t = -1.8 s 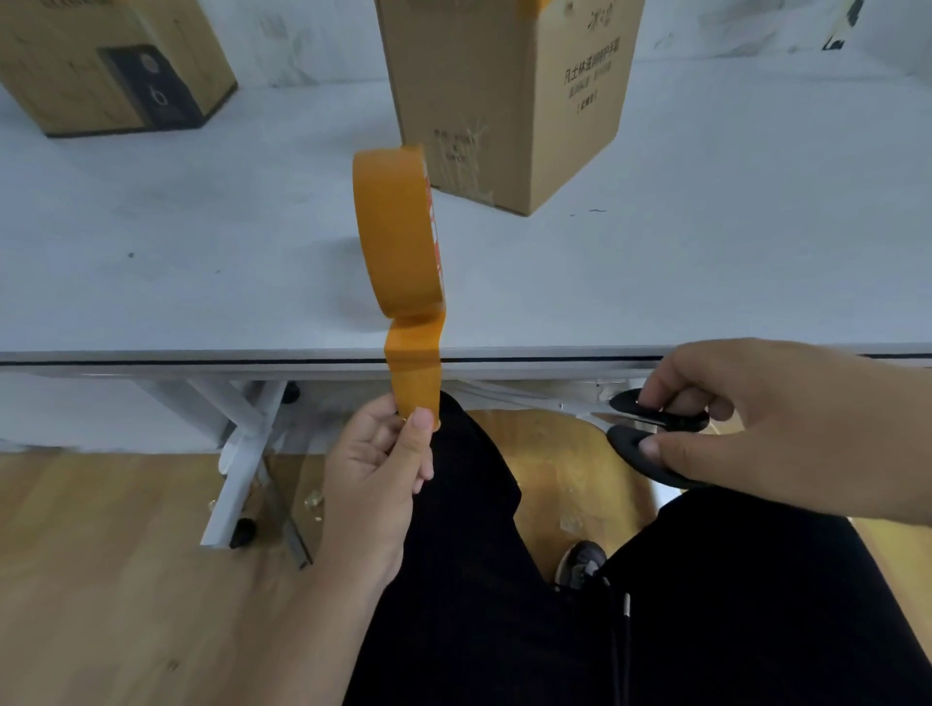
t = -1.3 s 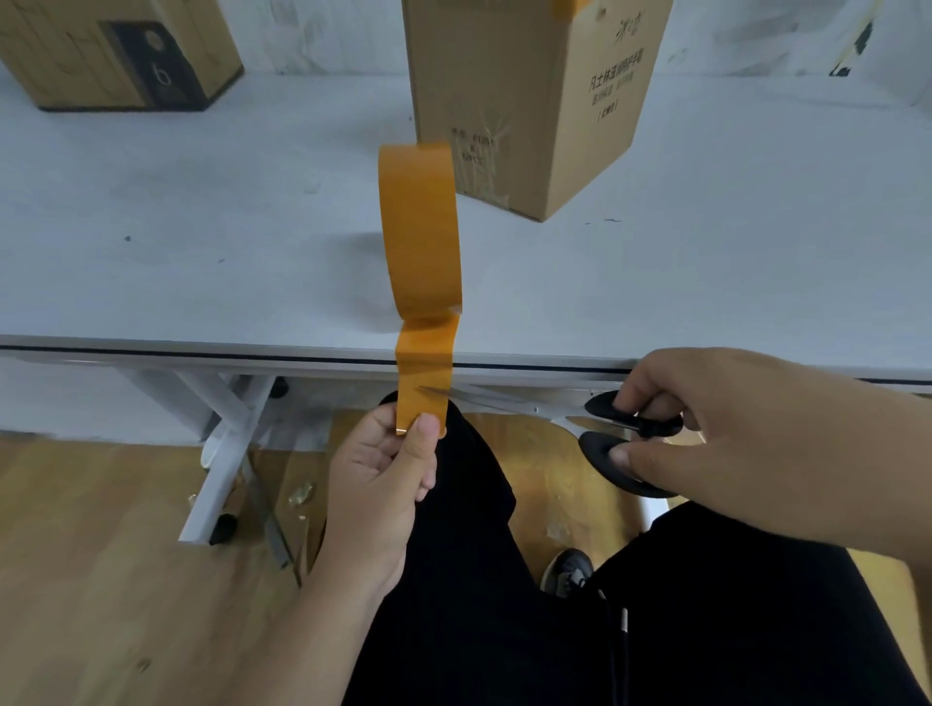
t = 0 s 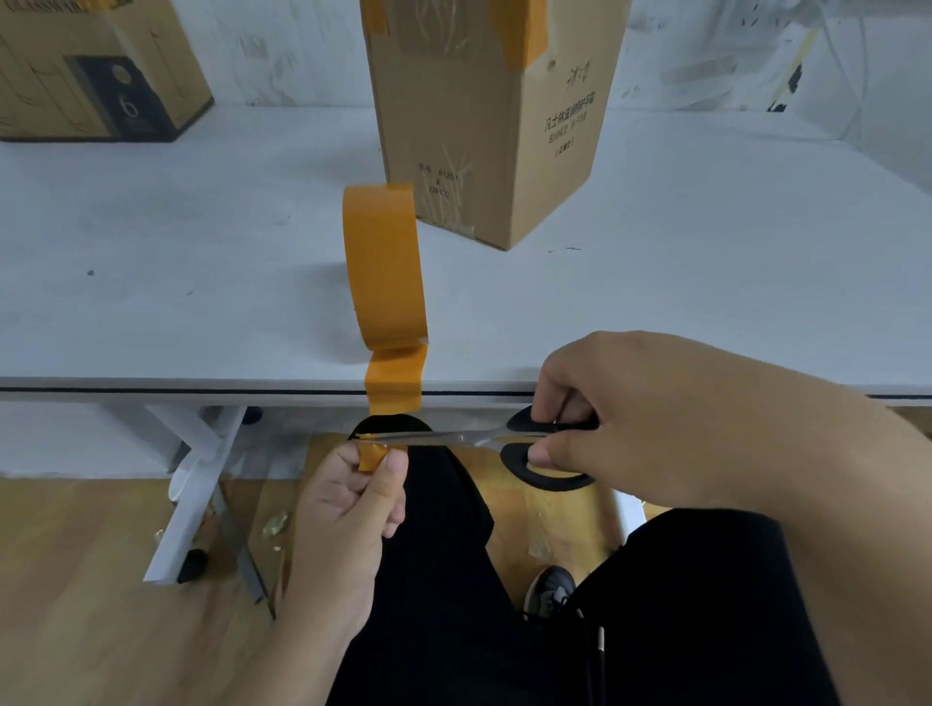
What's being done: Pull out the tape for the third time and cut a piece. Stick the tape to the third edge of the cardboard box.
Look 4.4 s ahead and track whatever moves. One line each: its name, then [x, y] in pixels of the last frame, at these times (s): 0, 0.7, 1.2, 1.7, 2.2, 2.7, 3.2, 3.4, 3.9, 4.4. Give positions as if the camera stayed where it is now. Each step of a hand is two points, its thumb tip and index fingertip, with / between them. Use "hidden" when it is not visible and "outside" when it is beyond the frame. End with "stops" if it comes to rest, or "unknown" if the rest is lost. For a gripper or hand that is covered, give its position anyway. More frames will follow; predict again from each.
black-handled scissors: [488, 440] [537, 291] [604, 241] [568, 289] stops
open brown cardboard box: [492, 102] [492, 102] [492, 102] [492, 102] [492, 102] [496, 115] [506, 128] [491, 129] [478, 140] [479, 108]
small piece of orange tape: [373, 454] [367, 495] [411, 475] [522, 358] [571, 107] [632, 53] outside outside outside outside
left hand: [399, 461]/[396, 472] [347, 465]/[363, 426] [420, 476]/[436, 536] [540, 373]/[533, 326] [579, 70]/outside [571, 3]/outside [431, 15]/outside [400, 13]/outside outside outside
right hand: [511, 444]/[531, 418] [604, 298]/[591, 274] [651, 256]/[647, 244] [597, 255]/[573, 242] [560, 116]/[554, 190] [644, 54]/[623, 105] [655, 27]/[649, 67] outside outside [517, 5]/outside

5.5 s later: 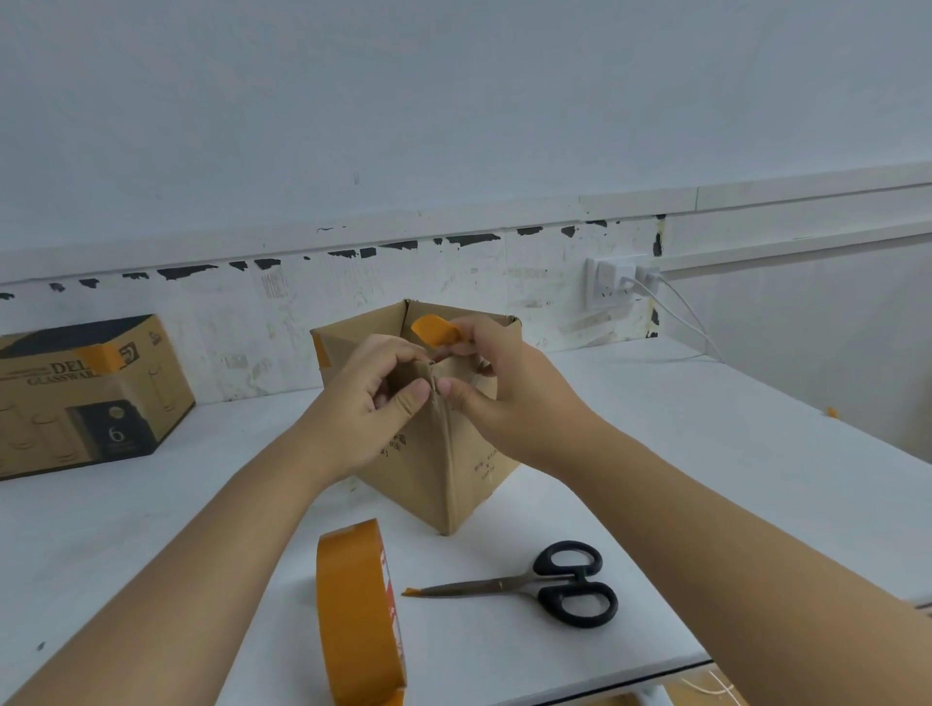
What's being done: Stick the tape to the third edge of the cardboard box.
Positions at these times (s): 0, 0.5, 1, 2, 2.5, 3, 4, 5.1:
small piece of orange tape: [435, 330] [432, 339] [431, 342] [425, 346] [432, 398] [424, 412] [432, 391] [432, 389]
left hand: [431, 383]/[437, 368] [443, 414]/[439, 359] [428, 378]/[439, 358] [431, 342]/[424, 331] [418, 399]/[425, 386] [406, 409]/[412, 403] [417, 389]/[421, 396] [425, 386]/[422, 387]
right hand: [439, 380]/[433, 338] [440, 409]/[433, 338] [433, 387]/[430, 339] [430, 345]/[421, 370] [443, 379]/[453, 414] [437, 396]/[445, 404] [447, 370]/[451, 379] [450, 376]/[457, 388]

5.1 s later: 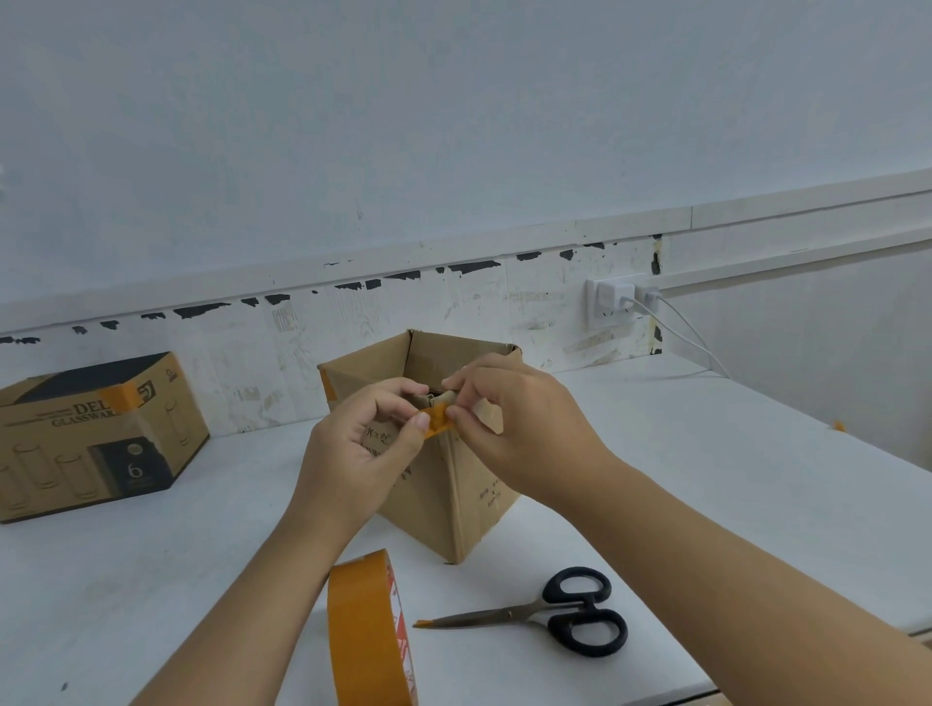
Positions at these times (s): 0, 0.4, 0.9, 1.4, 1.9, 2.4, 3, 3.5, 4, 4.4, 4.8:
left hand: [429, 418]/[426, 419] [425, 425]/[426, 420] [433, 426]/[415, 388] [429, 431]/[424, 387] [434, 431]/[425, 388] [421, 413]/[428, 386] [440, 407]/[428, 386] [435, 401]/[438, 391] [430, 431]/[437, 391] [441, 433]/[448, 387] [442, 434]/[447, 388]
right hand: [453, 407]/[460, 419] [446, 411]/[452, 419] [447, 412]/[454, 420] [438, 435]/[458, 417] [449, 437]/[462, 411] [445, 431]/[461, 389] [439, 401]/[447, 387] [436, 397]/[445, 390] [448, 431]/[448, 384] stops

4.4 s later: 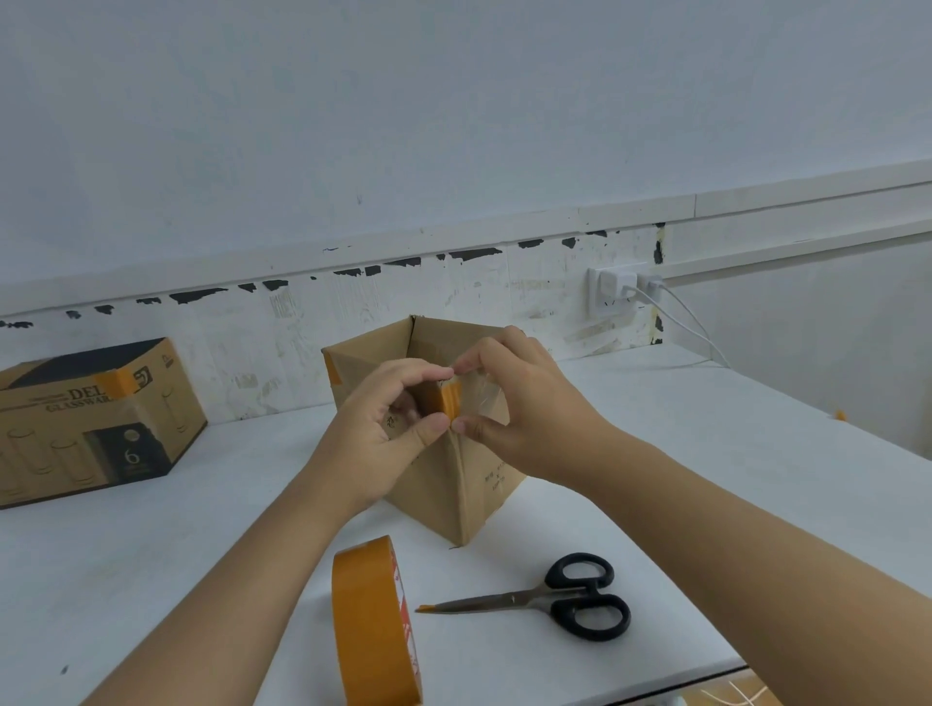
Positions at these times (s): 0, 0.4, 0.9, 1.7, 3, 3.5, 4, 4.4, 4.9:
left hand: [445, 419]/[452, 372] [446, 420]/[451, 373] [428, 387]/[450, 371] [428, 381]/[445, 358] [447, 423]/[449, 373] [434, 397]/[451, 371] [432, 373]/[446, 364] [425, 385]/[444, 368] [428, 407]/[442, 373]
right hand: [452, 423]/[453, 370] [453, 416]/[451, 372] [451, 393]/[449, 370] [451, 376]/[447, 373] [452, 422]/[450, 368] [455, 398]/[448, 370] [448, 377]/[446, 377] [460, 383]/[449, 373] [456, 405]/[448, 371]

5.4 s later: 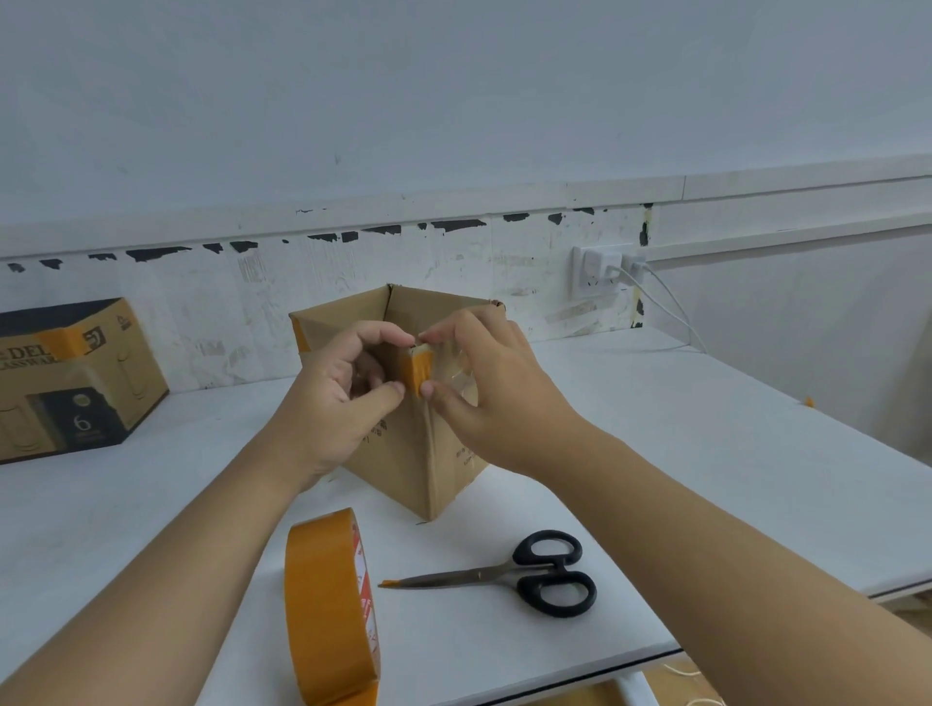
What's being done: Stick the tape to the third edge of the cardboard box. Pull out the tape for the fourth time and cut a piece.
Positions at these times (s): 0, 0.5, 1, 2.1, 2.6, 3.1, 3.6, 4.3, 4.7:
left hand: [400, 384]/[412, 344] [392, 379]/[413, 349] [397, 388]/[412, 347] [394, 376]/[414, 340] [243, 505]/[247, 462] outside outside outside outside
right hand: [425, 382]/[422, 337] [428, 376]/[420, 338] [429, 364]/[418, 340] [426, 353]/[417, 341] [408, 443]/[396, 442] [328, 701]/[354, 659] [327, 685]/[358, 661] [335, 681]/[359, 663] [336, 682]/[374, 660]

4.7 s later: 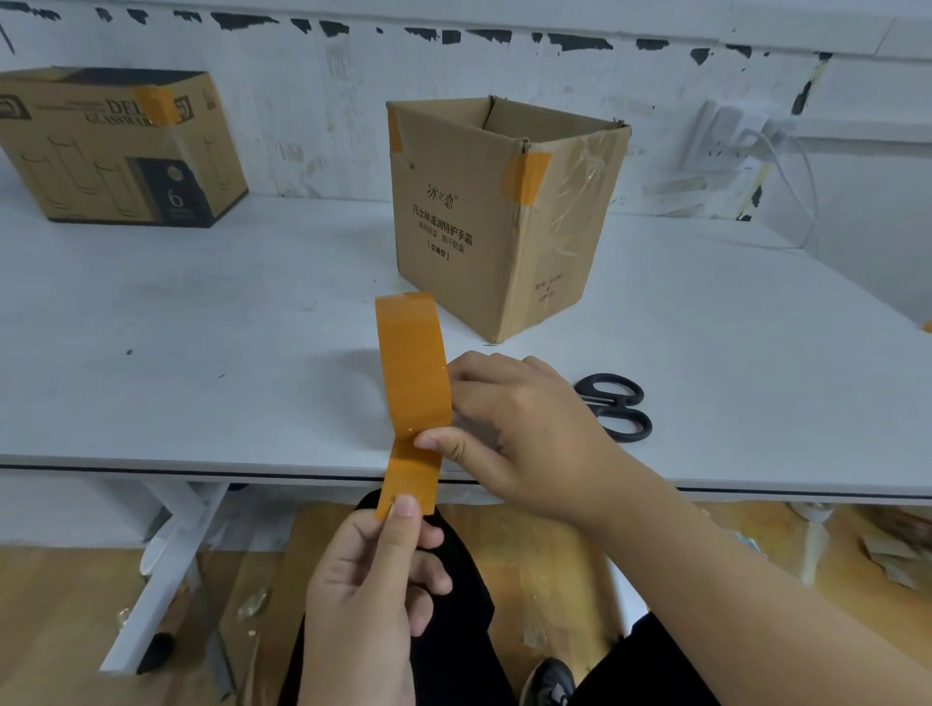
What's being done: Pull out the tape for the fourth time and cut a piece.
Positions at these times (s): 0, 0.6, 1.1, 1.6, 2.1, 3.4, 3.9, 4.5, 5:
black-handled scissors: [582, 403] [582, 403] [582, 403] [582, 403] [582, 403] [582, 403] [580, 398] [601, 534] [568, 534]
left hand: [410, 501]/[426, 533] [400, 573]/[422, 630] [416, 561]/[424, 626] [407, 579]/[421, 605] [418, 481]/[434, 499] [413, 529]/[427, 547] [421, 534]/[424, 538] [406, 541]/[430, 546] [422, 532]/[430, 546]
right hand: [416, 428]/[442, 428] [413, 419]/[424, 418] [411, 414]/[416, 416] [409, 416]/[422, 416] [411, 421]/[416, 414] [587, 388]/[558, 357] [610, 402]/[610, 392] [636, 548]/[641, 532] [588, 555]/[607, 530]

